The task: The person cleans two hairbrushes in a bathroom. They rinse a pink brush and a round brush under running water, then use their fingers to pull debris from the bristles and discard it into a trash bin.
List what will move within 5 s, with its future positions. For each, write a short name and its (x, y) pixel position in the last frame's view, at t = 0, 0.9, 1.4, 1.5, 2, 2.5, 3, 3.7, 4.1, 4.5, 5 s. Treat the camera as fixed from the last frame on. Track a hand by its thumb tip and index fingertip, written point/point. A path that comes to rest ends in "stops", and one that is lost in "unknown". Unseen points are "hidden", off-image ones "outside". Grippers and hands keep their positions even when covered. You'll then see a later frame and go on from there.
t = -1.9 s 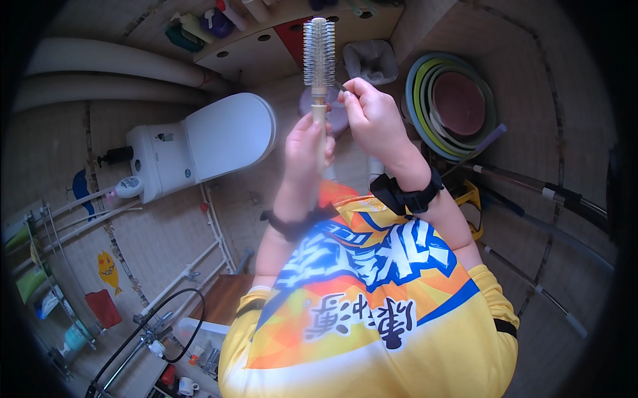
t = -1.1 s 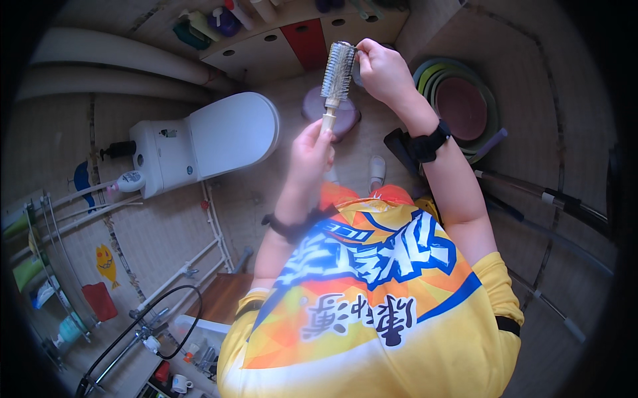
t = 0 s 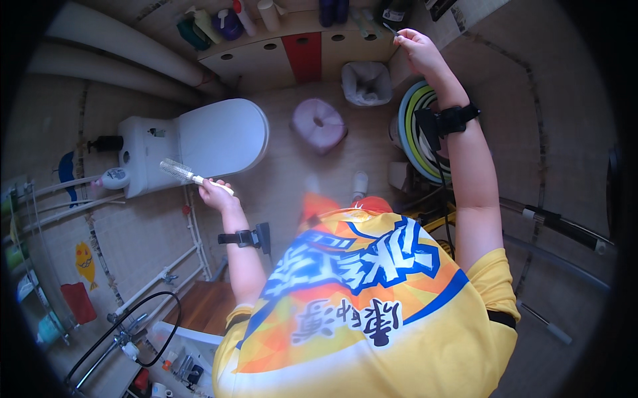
cream round hairbrush: (193, 177) (272, 185) (283, 179) (284, 177) (289, 175) (307, 119) (312, 114) (314, 114) (310, 124) (279, 190) (278, 208)
thin metal pick tool: (392, 30) hidden hidden hidden hidden (329, 92) (316, 79) (325, 75) (337, 74) (361, 58) (374, 69)
left hand: (203, 178)/(209, 179) (287, 190)/(281, 190) (299, 184)/(290, 182) (300, 182)/(292, 181) (302, 181)/(296, 180) (315, 131)/(314, 129) (314, 129)/(319, 125) (316, 129)/(317, 126) (315, 138)/(314, 136) (287, 196)/(289, 197) (287, 215)/(290, 217)
right hand: (395, 35)/(391, 40) (378, 74)/(377, 75) (384, 85)/(386, 83) (384, 85)/(385, 83) (389, 88)/(390, 89) (330, 96)/(327, 96) (313, 97)/(307, 78) (322, 82)/(323, 88) (333, 80)/(335, 88) (355, 64)/(355, 70) (393, 70)/(396, 71)

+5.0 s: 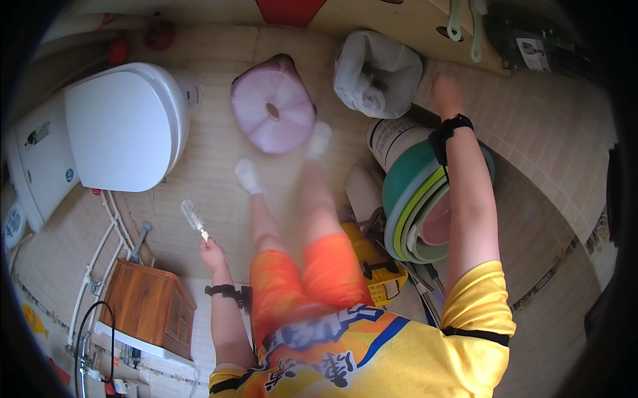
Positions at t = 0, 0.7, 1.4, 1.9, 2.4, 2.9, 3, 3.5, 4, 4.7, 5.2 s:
cream round hairbrush: (198, 225) (227, 203) (241, 199) (242, 198) (266, 167) (287, 145) (290, 143) (296, 133) (203, 176) (223, 168) (237, 157)
thin metal pick tool: (419, 92) (414, 91) (425, 87) (433, 84) (388, 90) (312, 129) (318, 134) (387, 97) (429, 77) (417, 93) (429, 86)
left hand: (209, 237)/(212, 239) (235, 224)/(231, 218) (246, 221)/(241, 214) (248, 221)/(244, 213) (267, 204)/(270, 191) (277, 199)/(268, 178) (280, 195)/(269, 173) (284, 172)/(276, 152) (209, 196)/(205, 190) (228, 191)/(224, 184) (251, 182)/(244, 176)
right hand: (434, 83)/(437, 85) (411, 83)/(405, 86) (410, 85)/(415, 92) (421, 80)/(425, 85) (392, 94)/(386, 102) (291, 155)/(306, 138) (300, 146)/(308, 141) (365, 128)/(361, 145) (415, 77)/(411, 86) (408, 90)/(417, 92) (428, 87)/(417, 91)

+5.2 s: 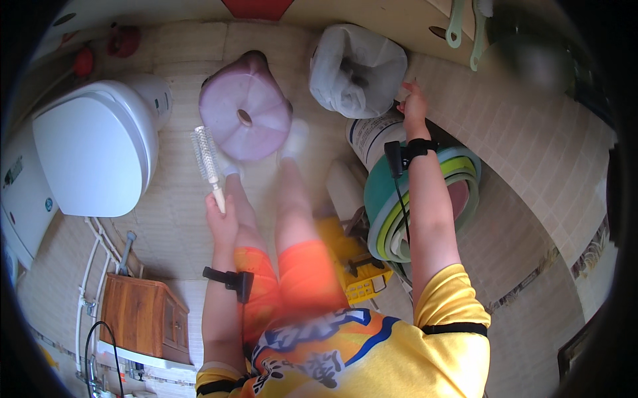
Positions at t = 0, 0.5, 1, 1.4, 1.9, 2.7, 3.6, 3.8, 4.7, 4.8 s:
cream round hairbrush: (211, 171) (253, 155) (265, 158) (254, 162) (250, 163) (253, 172) (263, 182) (258, 179) (264, 174) (265, 176)
thin metal pick tool: (414, 83) (316, 141) (333, 138) (282, 180) (274, 180) (276, 188) (288, 195) (281, 193) (287, 183) (280, 182)
left hand: (228, 196)/(221, 190) (252, 194)/(264, 186) (255, 210)/(243, 197) (243, 212)/(223, 205) (238, 217)/(218, 209) (246, 228)/(229, 217) (255, 234)/(239, 224) (247, 229)/(231, 221) (251, 223)/(236, 215) (251, 224)/(236, 215)
right hand: (413, 83)/(401, 87) (302, 147)/(299, 134) (340, 152)/(328, 151) (286, 191)/(292, 187) (280, 189)/(286, 189) (289, 197)/(287, 193) (296, 198)/(302, 200) (290, 199)/(295, 198) (294, 188)/(300, 191) (285, 187)/(291, 189)

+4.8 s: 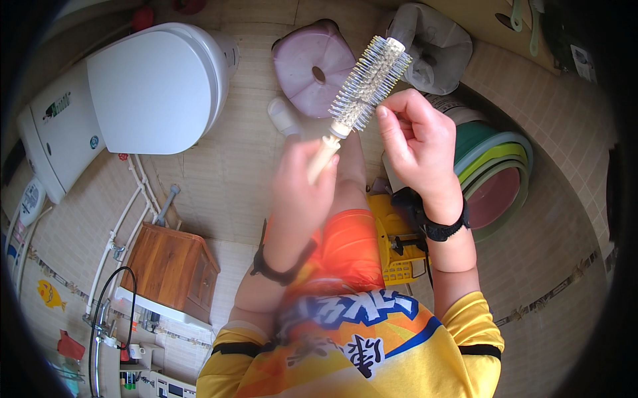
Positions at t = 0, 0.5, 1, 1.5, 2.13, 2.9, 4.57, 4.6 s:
cream round hairbrush: (352, 110) (342, 107) (344, 111) (339, 110) (339, 113) (340, 118) (333, 128) (332, 128)
thin metal pick tool: (376, 106) (389, 104) (371, 100) (385, 96) stops
left hand: (330, 157)/(316, 145) (324, 154)/(309, 143) (325, 158)/(312, 146) (322, 158)/(308, 147) (323, 157)/(309, 147) (329, 164)/(313, 154) (322, 171)/(307, 161) (321, 171)/(307, 162)
right hand: (381, 112)/(386, 115) (395, 110)/(400, 115) (376, 106)/(383, 108) (391, 102)/(396, 106) (392, 107)/(396, 110) (392, 102)/(398, 109) stops

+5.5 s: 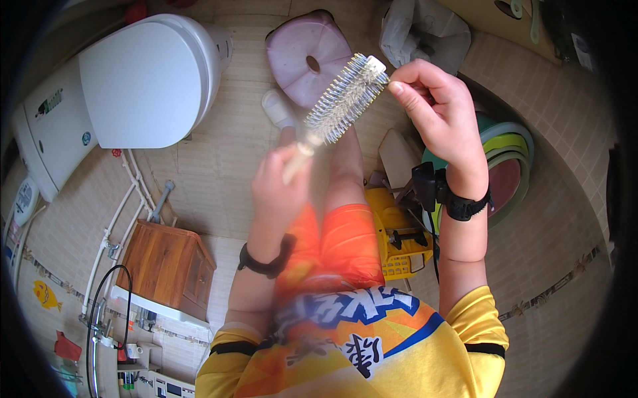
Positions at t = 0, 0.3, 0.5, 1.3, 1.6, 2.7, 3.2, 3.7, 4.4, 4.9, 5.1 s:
cream round hairbrush: (329, 121) (328, 123) (332, 119) (323, 105) (324, 100) (320, 80) (312, 77) (237, 106) (281, 97) (303, 98) (305, 101)
thin metal pick tool: (386, 84) (385, 88) (382, 95) (381, 75) (387, 71) (378, 83) (445, 123) (470, 62) (473, 66) stops
left hand: (305, 160)/(293, 150) (305, 160)/(293, 150) (306, 155)/(296, 146) (306, 148)/(296, 138) (310, 143)/(299, 134) (308, 122)/(295, 110) (304, 111)/(294, 106) (241, 129)/(233, 130) (283, 125)/(275, 122) (301, 127)/(292, 123) (302, 129)/(294, 125)
right hand: (393, 85)/(395, 87) (393, 92)/(391, 96) (392, 98)/(391, 102) (390, 83)/(394, 83) (398, 78)/(396, 75) (350, 78)/(353, 85) (409, 118)/(409, 137) (462, 55)/(457, 61) (458, 56)/(466, 59) (467, 54)/(467, 56) (462, 62)/(465, 61)

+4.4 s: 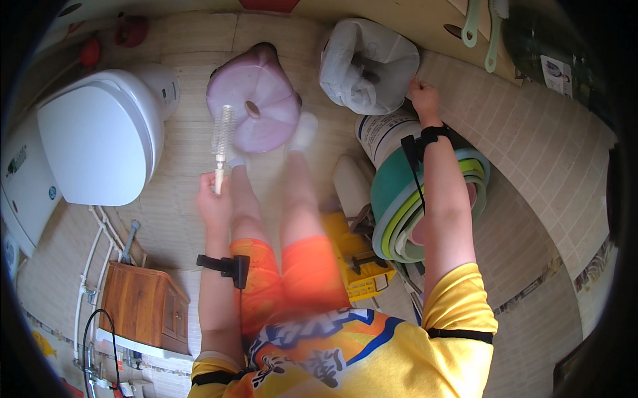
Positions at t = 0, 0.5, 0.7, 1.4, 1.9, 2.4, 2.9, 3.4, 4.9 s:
cream round hairbrush: (221, 150) (242, 150) (245, 154) (251, 154) (251, 156) (252, 159) (267, 124) (373, 63) (263, 106)
thin metal pick tool: (419, 92) (422, 93) (423, 93) (435, 100) (420, 114) (428, 109) (420, 110) (404, 95) (318, 126)
left hand: (226, 179)/(218, 176) (242, 180)/(233, 177) (244, 182)/(236, 179) (249, 185)/(240, 181) (247, 186)/(239, 182) (248, 189)/(239, 182) (288, 168)/(277, 161) (393, 107)/(379, 96) (309, 144)/(290, 142)
right hand: (405, 79)/(414, 81) (414, 78)/(414, 79) (409, 86)/(412, 84) (429, 89)/(421, 86) (430, 96)/(417, 88) (440, 94)/(422, 77) (439, 92)/(420, 71) (416, 81)/(386, 66) (341, 117)/(334, 108)

